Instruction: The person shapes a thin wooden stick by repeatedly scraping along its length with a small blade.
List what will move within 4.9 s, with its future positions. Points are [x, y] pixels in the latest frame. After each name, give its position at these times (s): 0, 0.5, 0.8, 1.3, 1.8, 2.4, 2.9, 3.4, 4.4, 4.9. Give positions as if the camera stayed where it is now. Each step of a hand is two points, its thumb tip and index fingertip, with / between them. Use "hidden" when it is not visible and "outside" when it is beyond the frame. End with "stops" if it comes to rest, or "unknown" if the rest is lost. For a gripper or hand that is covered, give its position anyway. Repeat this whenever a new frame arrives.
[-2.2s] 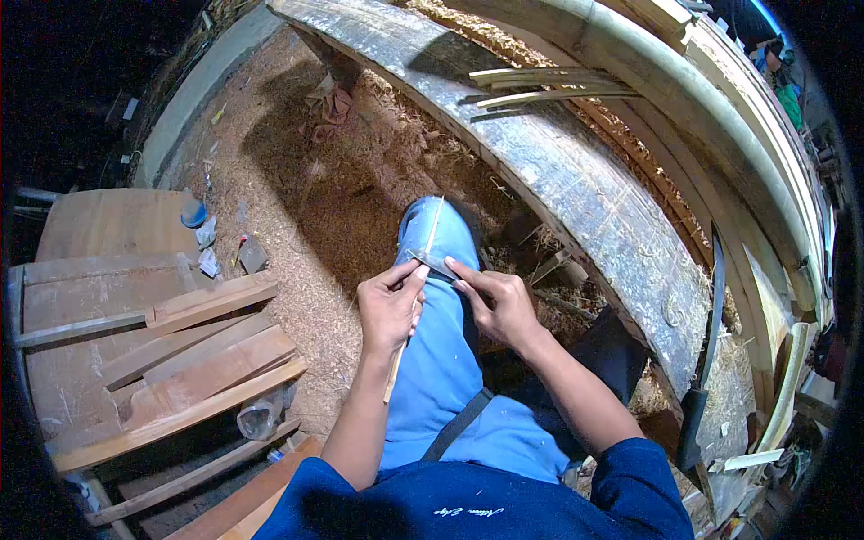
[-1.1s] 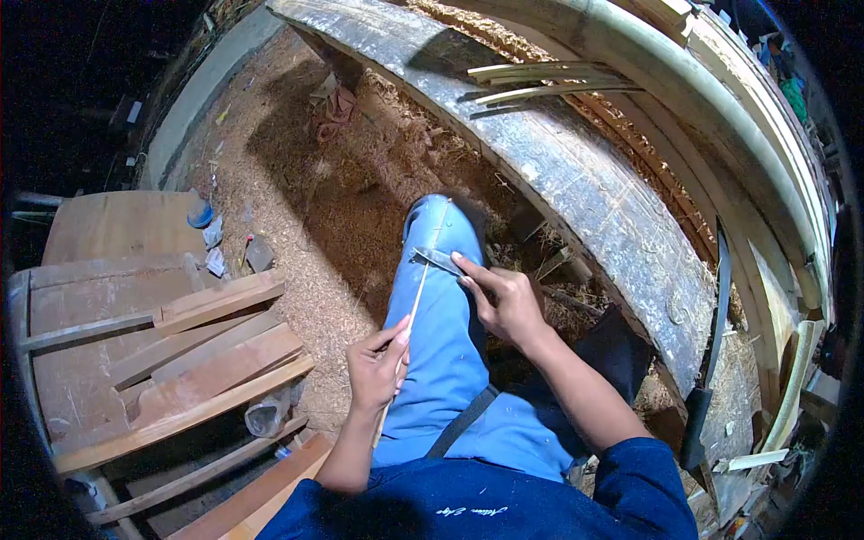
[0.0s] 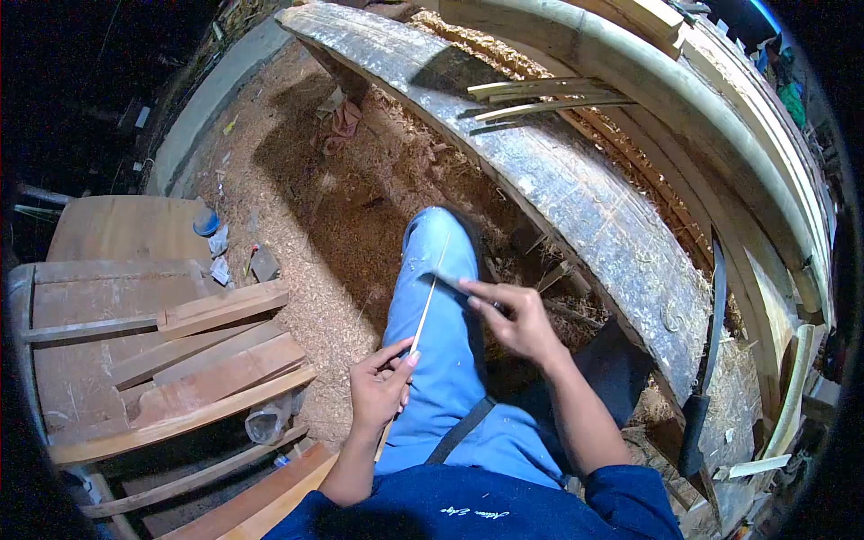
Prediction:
thin wooden stick: [416, 344] [421, 344] [421, 348] [420, 351] [417, 354] [417, 355] [418, 358] [418, 356] [411, 365] [414, 319]
small knife: [462, 290] [463, 283] [469, 258] [472, 267] [470, 270] [470, 277] [474, 270] [480, 259] [464, 276] [452, 291]
left hand: [416, 358]/[413, 344] [420, 359]/[418, 346] [420, 364]/[418, 351] [420, 365]/[418, 352] [417, 363]/[417, 351] [419, 364]/[417, 356] [423, 365]/[420, 372] [423, 364]/[417, 378] [416, 368]/[412, 373] [417, 303]/[425, 298]
right hand: [476, 304]/[467, 283] [478, 297]/[470, 278] [480, 277]/[474, 256] [483, 282]/[477, 260] [489, 287]/[481, 266] [488, 292]/[481, 272] [489, 286]/[483, 265] [488, 282]/[485, 258] [481, 293]/[475, 272] [467, 310]/[459, 289]

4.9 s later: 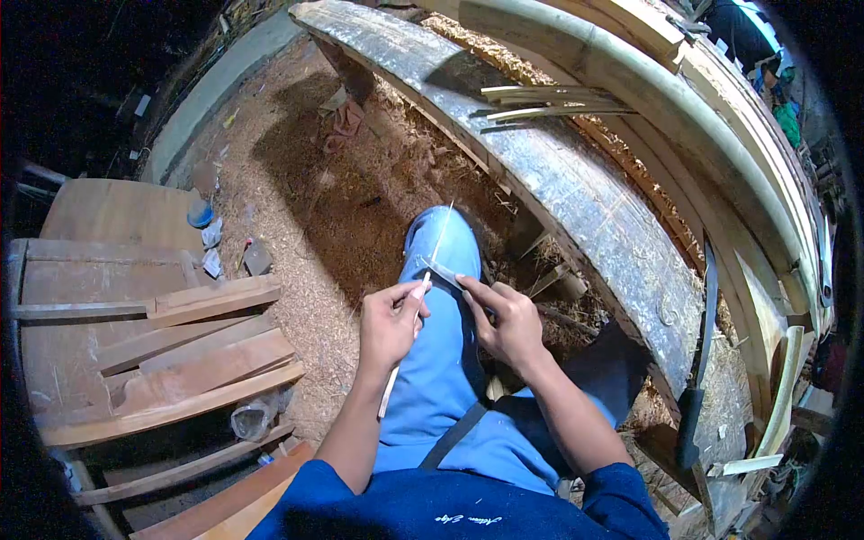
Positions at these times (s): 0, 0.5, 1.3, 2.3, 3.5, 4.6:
thin wooden stick: [419, 308] [428, 300] [431, 299] [428, 327] [442, 305] [433, 328]
small knife: [458, 281] [462, 282] [463, 276] [517, 263] [450, 290] [465, 274]
left hand: [422, 292]/[429, 288] [435, 279]/[442, 285] [440, 266]/[447, 276] [429, 336]/[432, 323] [442, 304]/[451, 312] [430, 341]/[438, 328]
right hand: [471, 300]/[464, 279] [475, 300]/[467, 278] [473, 293]/[467, 269] [513, 279]/[510, 279] [454, 295]/[481, 303] [464, 283]/[483, 299]

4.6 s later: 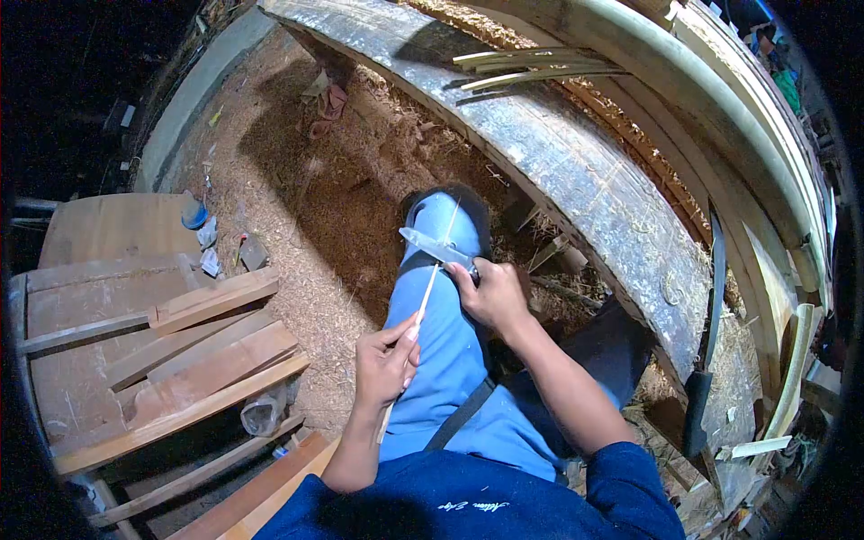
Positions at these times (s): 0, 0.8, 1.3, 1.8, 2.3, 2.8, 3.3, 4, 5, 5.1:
thin wooden stick: [420, 317] [434, 285] [426, 305] [436, 287] [408, 342] [439, 278] [437, 298] [435, 294] [412, 319] [414, 316]
small knife: [452, 256] [445, 275] [452, 255] [451, 264] [458, 246] [450, 265] [465, 242] [462, 251] [461, 257] [454, 258]
left hand: [417, 331]/[426, 316] [435, 286]/[444, 302] [423, 313]/[434, 303] [434, 290]/[446, 290] [410, 354]/[413, 338] [440, 271]/[445, 279] [438, 298]/[443, 282] [436, 298]/[439, 278] [413, 330]/[413, 308] [416, 319]/[414, 297]
right hand: [451, 266]/[474, 281] [446, 286]/[476, 293] [451, 264]/[472, 279] [450, 274]/[474, 285] [458, 254]/[474, 270] [452, 275]/[477, 292] [462, 252]/[473, 275] [455, 257]/[471, 277] [475, 268]/[464, 248] [472, 275]/[462, 254]

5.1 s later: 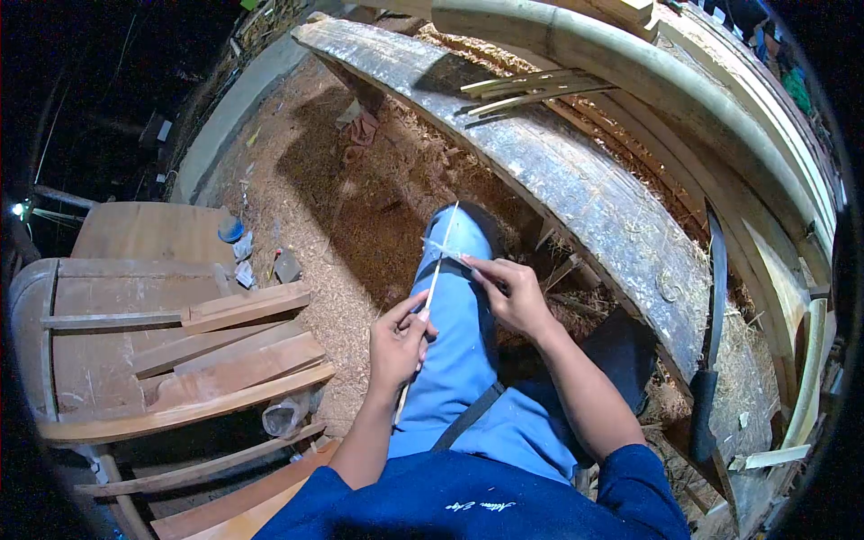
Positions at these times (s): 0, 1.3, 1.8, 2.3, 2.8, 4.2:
thin wooden stick: [427, 312] [452, 301] [454, 318] [453, 299] [453, 316] [454, 304]
small knife: [463, 261] [463, 283] [480, 269] [469, 282] [511, 252] [495, 244]
left hand: [428, 314]/[428, 296] [457, 293]/[466, 295] [453, 319]/[459, 304] [454, 298]/[461, 291] [449, 324]/[457, 309] [456, 303]/[461, 294]
right hand: [479, 276]/[469, 257] [472, 295]/[474, 285] [486, 281]/[489, 271] [478, 291]/[481, 280] [511, 264]/[512, 279] [499, 258]/[495, 231]

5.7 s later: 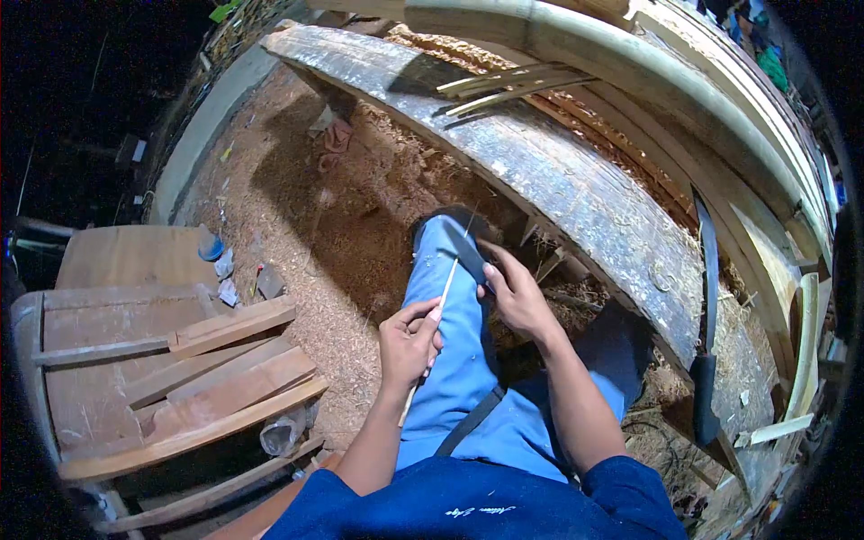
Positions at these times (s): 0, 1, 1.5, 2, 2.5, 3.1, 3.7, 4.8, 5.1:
thin wooden stick: [437, 319] [432, 313] [430, 322] [430, 306] [433, 310] [434, 299] [459, 320] [463, 311] [464, 311]
small knife: [475, 262] [448, 289] [452, 278] [446, 289] [471, 253] [508, 252] [520, 247] stops
left hand: [438, 312]/[442, 303] [437, 310]/[437, 297] [432, 324]/[434, 311] [432, 302]/[434, 294] [437, 308]/[436, 293] [438, 319]/[432, 304] [445, 359]/[440, 337] [456, 318]/[446, 346] [457, 318]/[447, 348]
right hand: [484, 268]/[482, 245] [457, 299]/[460, 292] [457, 291]/[462, 282] [450, 297]/[454, 289] [475, 260]/[475, 257] [483, 267]/[489, 279] [500, 254]/[485, 257] [505, 241]/[487, 263] [510, 243]/[489, 261]

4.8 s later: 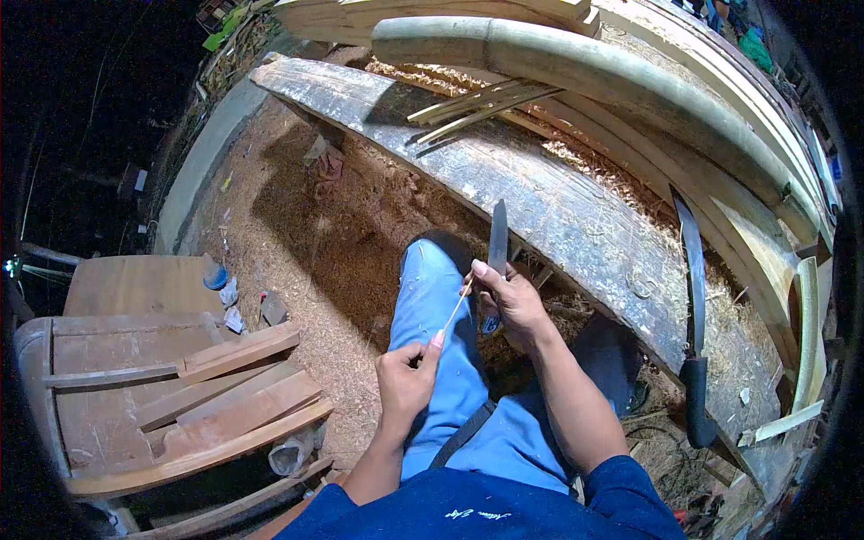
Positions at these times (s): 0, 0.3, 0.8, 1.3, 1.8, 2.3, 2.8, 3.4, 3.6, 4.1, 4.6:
thin wooden stick: [443, 331] [444, 331] [411, 335] [403, 357] [408, 359] stops
small knife: [497, 262] [498, 261] [432, 311] [439, 311] [443, 302] [444, 290] [449, 290] [444, 301] [459, 274] [438, 306] [446, 291]
left hand: [437, 338]/[430, 365] [438, 338]/[431, 366] [415, 324]/[411, 305] [413, 329]/[413, 310] [421, 334]/[420, 319] [423, 336]/[421, 319] [424, 339]/[422, 321] [426, 339]/[422, 320] [428, 341]/[423, 322] [419, 335]/[418, 317] [418, 334]/[420, 317]
right hand: [478, 261]/[465, 283] [482, 263]/[466, 281] [446, 319]/[437, 295] [451, 322]/[437, 306] [459, 314]/[446, 296] [459, 303]/[446, 283] [466, 299]/[452, 280] [464, 312]/[449, 292] [470, 292]/[458, 273] [462, 314]/[444, 296] [464, 305]/[451, 285]

